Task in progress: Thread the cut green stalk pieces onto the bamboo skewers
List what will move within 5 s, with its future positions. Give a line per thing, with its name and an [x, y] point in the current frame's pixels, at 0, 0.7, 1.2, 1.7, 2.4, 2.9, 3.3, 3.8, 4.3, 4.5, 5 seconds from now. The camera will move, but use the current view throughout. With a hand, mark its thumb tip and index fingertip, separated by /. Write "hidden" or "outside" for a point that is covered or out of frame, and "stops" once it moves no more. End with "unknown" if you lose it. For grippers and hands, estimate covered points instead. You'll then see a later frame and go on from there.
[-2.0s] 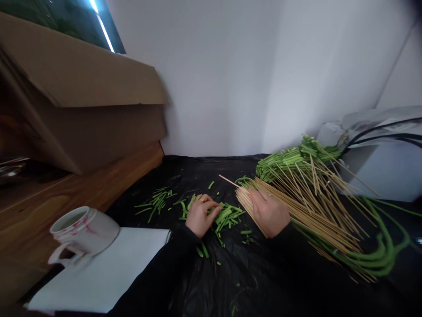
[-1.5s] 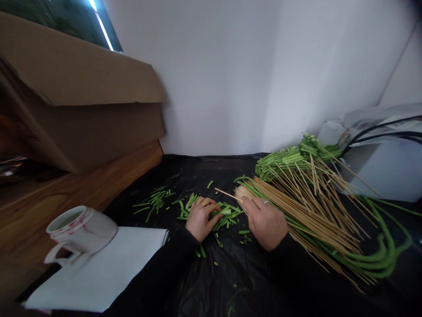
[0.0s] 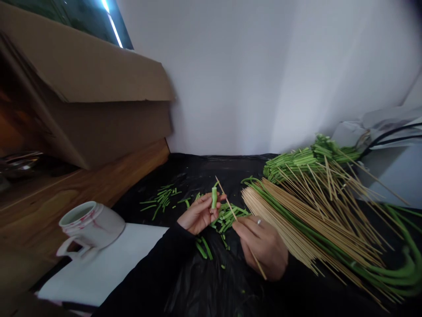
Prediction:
bamboo skewer: [237, 222] [233, 232] [248, 233] [246, 237] [246, 239] [246, 241] [245, 240] [245, 241] [246, 236] [245, 236] [254, 228]
cut green stalk piece: [214, 198] [199, 189] [213, 197] [208, 194] [207, 194] [210, 196] [211, 196] [213, 195] [232, 210] [234, 213] [237, 209]
left hand: [214, 199]/[218, 195] [199, 190]/[203, 185] [213, 199]/[216, 194] [207, 193]/[210, 190] [205, 192]/[209, 190] [209, 194]/[212, 194] [210, 194]/[213, 194] [212, 196]/[216, 195] [228, 211]/[231, 210] [233, 215]/[235, 218] [218, 209]/[216, 210]
right hand: [243, 233]/[231, 226] [239, 232]/[229, 212] [237, 219]/[231, 215] [234, 226]/[227, 223] [233, 228]/[226, 226] [233, 229]/[227, 227] [233, 228]/[227, 227] [232, 228]/[227, 229] [233, 222]/[230, 226] [233, 223]/[229, 226] [243, 214]/[238, 217]

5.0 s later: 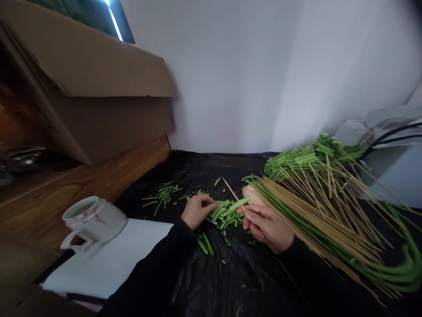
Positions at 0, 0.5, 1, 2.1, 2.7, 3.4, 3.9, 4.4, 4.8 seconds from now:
bamboo skewer: [255, 225] [252, 227] hidden [247, 235] stops
cut green stalk piece: [238, 205] [236, 207] hidden [230, 218] stops
left hand: [219, 205]/[217, 207] [218, 207]/[217, 208] [221, 213]/[221, 211] [206, 190]/[208, 188] [207, 191]/[209, 189] [207, 190]/[209, 189] [208, 192]/[209, 188] [210, 193]/[211, 191] [210, 193]/[212, 192]

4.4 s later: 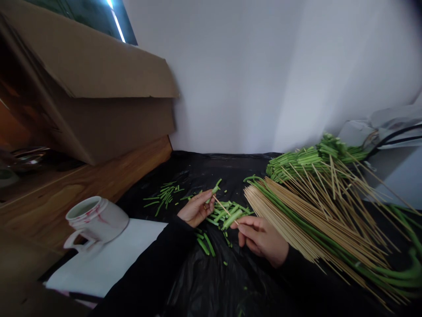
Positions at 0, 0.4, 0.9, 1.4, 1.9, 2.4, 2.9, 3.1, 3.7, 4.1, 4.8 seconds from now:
bamboo skewer: [249, 237] [248, 237] [247, 237] [248, 234] [250, 222] [246, 229] [248, 234] [262, 228] [265, 228] [265, 228] [252, 233]
cut green stalk piece: [232, 218] [232, 218] [232, 218] [234, 214] [239, 207] [229, 210] [232, 216] [244, 204] [250, 199] [248, 201] [237, 216]
cut green stalk piece: [214, 191] [215, 191] [216, 192] [232, 208] [236, 202] [224, 206] [228, 212] [243, 200] [247, 195] [245, 197] [234, 212]
left hand: [212, 194]/[213, 191] [212, 193]/[214, 192] [215, 196]/[217, 194] [230, 209]/[233, 206] [232, 210]/[230, 205] [226, 202]/[224, 201] [231, 208]/[226, 208] [222, 196]/[222, 196] [226, 208]/[223, 209] [226, 209]/[223, 208] [211, 194]/[212, 189]
right hand: [236, 224]/[232, 228] [236, 224]/[232, 228] [236, 224]/[231, 227] [237, 220]/[231, 223] [240, 212]/[238, 215] [235, 220]/[233, 224] [236, 222]/[234, 227] [248, 207]/[244, 215] [253, 204]/[249, 212] [251, 205]/[247, 214] [240, 219]/[239, 228]

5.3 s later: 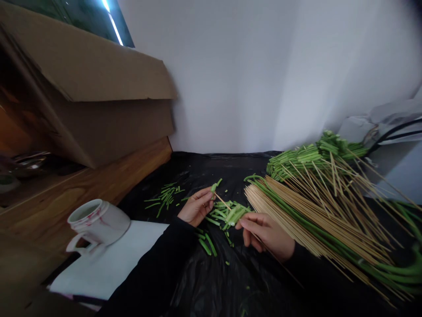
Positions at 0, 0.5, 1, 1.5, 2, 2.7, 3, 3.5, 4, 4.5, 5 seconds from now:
bamboo skewer: [253, 234] [252, 235] [251, 236] [252, 236] [251, 237] [251, 237] [251, 236] [252, 234] [260, 227] [259, 227] [253, 233]
cut green stalk piece: [237, 217] [237, 218] [236, 219] [236, 219] [236, 219] [236, 218] [236, 218] [236, 216] [244, 206] [243, 207] [238, 216]
cut green stalk piece: [233, 214] [234, 214] [232, 215] [232, 215] [232, 215] [233, 215] [233, 213] [234, 212] [242, 202] [241, 203] [234, 212]
cut green stalk piece: [214, 188] [214, 189] [214, 192] [215, 192] [218, 193] [218, 194] [232, 208] [232, 207] [239, 199] [238, 199] [231, 208]
left hand: [213, 195]/[213, 189] [214, 194]/[214, 189] [213, 191]/[216, 190] [213, 193]/[213, 191] [216, 196]/[216, 192] [217, 198]/[216, 196] [232, 211]/[233, 207] [230, 209]/[230, 208] [223, 207]/[227, 203] [224, 206]/[223, 206] [213, 192]/[214, 190]
right hand: [239, 220]/[238, 229] [240, 221]/[239, 229] [238, 223]/[238, 231] [238, 223]/[240, 232] [238, 223]/[239, 232] [237, 223]/[239, 234] [238, 221]/[239, 233] [240, 220]/[241, 231] [245, 210]/[246, 219] [245, 210]/[244, 218] [239, 220]/[239, 229]

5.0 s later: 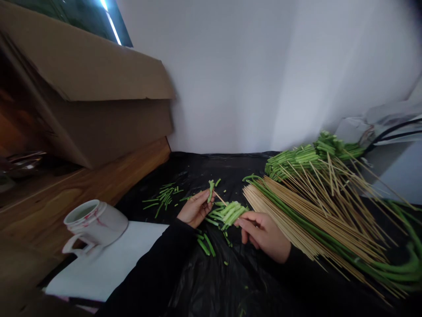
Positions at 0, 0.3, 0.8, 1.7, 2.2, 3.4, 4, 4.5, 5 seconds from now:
cut green stalk piece: [236, 216] [235, 217] [235, 217] [235, 217] [235, 218] [235, 218] [242, 208] [242, 208] [238, 212]
cut green stalk piece: [233, 212] [232, 213] [232, 213] [232, 213] [232, 214] [232, 214] [239, 204] [240, 204] [235, 209]
cut green stalk piece: [229, 209] [229, 210] [229, 210] [229, 210] [229, 211] [229, 210] [237, 200] [237, 200] [232, 205]
cut green stalk piece: [211, 191] [211, 191] [211, 192] [212, 192] [213, 192] [223, 200] [234, 196] [234, 196] [230, 202]
left hand: [211, 193]/[213, 190] [210, 193]/[213, 190] [212, 193]/[212, 191] [211, 193]/[212, 190] [211, 194]/[212, 191] [222, 203]/[222, 201] [223, 208]/[228, 200] [222, 203]/[223, 200] [212, 194]/[215, 189]
right hand: [237, 220]/[237, 229] [236, 221]/[236, 230] [236, 222]/[236, 231] [236, 221]/[236, 231] [236, 222]/[239, 233] [237, 223]/[239, 234] [243, 210]/[244, 220] [242, 211]/[243, 221] [239, 216]/[240, 227]

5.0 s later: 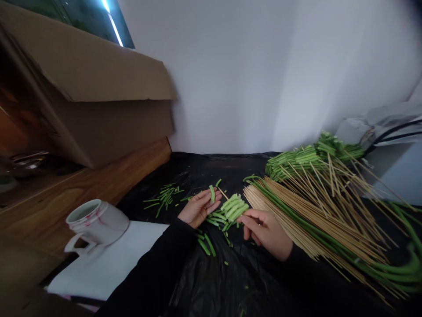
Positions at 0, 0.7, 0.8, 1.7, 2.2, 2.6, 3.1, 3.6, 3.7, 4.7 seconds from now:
cut green stalk piece: [235, 209] [234, 210] [234, 211] [232, 213] [232, 215] [232, 215] [233, 213] [238, 208] [237, 208] [242, 201]
cut green stalk piece: [233, 205] [231, 207] [231, 208] [230, 210] [230, 211] [229, 212] [230, 210] [235, 203] [235, 203] [240, 197]
cut green stalk piece: [230, 202] [228, 203] [228, 204] [227, 206] [227, 208] [227, 208] [228, 206] [233, 200] [233, 200] [238, 193]
cut green stalk piece: [212, 194] [213, 191] [213, 191] [213, 190] [215, 191] [217, 193] [226, 203] [231, 196] [231, 196] [235, 190]
left hand: [213, 194]/[216, 190] [212, 194]/[214, 190] [212, 194]/[214, 189] [211, 193]/[214, 189] [211, 194]/[213, 190] [214, 196]/[215, 192] [224, 204]/[225, 202] [221, 200]/[222, 199] [222, 202]/[224, 199] [219, 187]/[217, 185]
right hand: [240, 217]/[241, 227] [239, 219]/[238, 228] [238, 220]/[238, 229] [237, 222]/[237, 231] [236, 223]/[238, 232] [236, 223]/[238, 234] [236, 222]/[238, 233] [241, 214]/[242, 224] [241, 215]/[241, 224] [244, 209]/[244, 217]

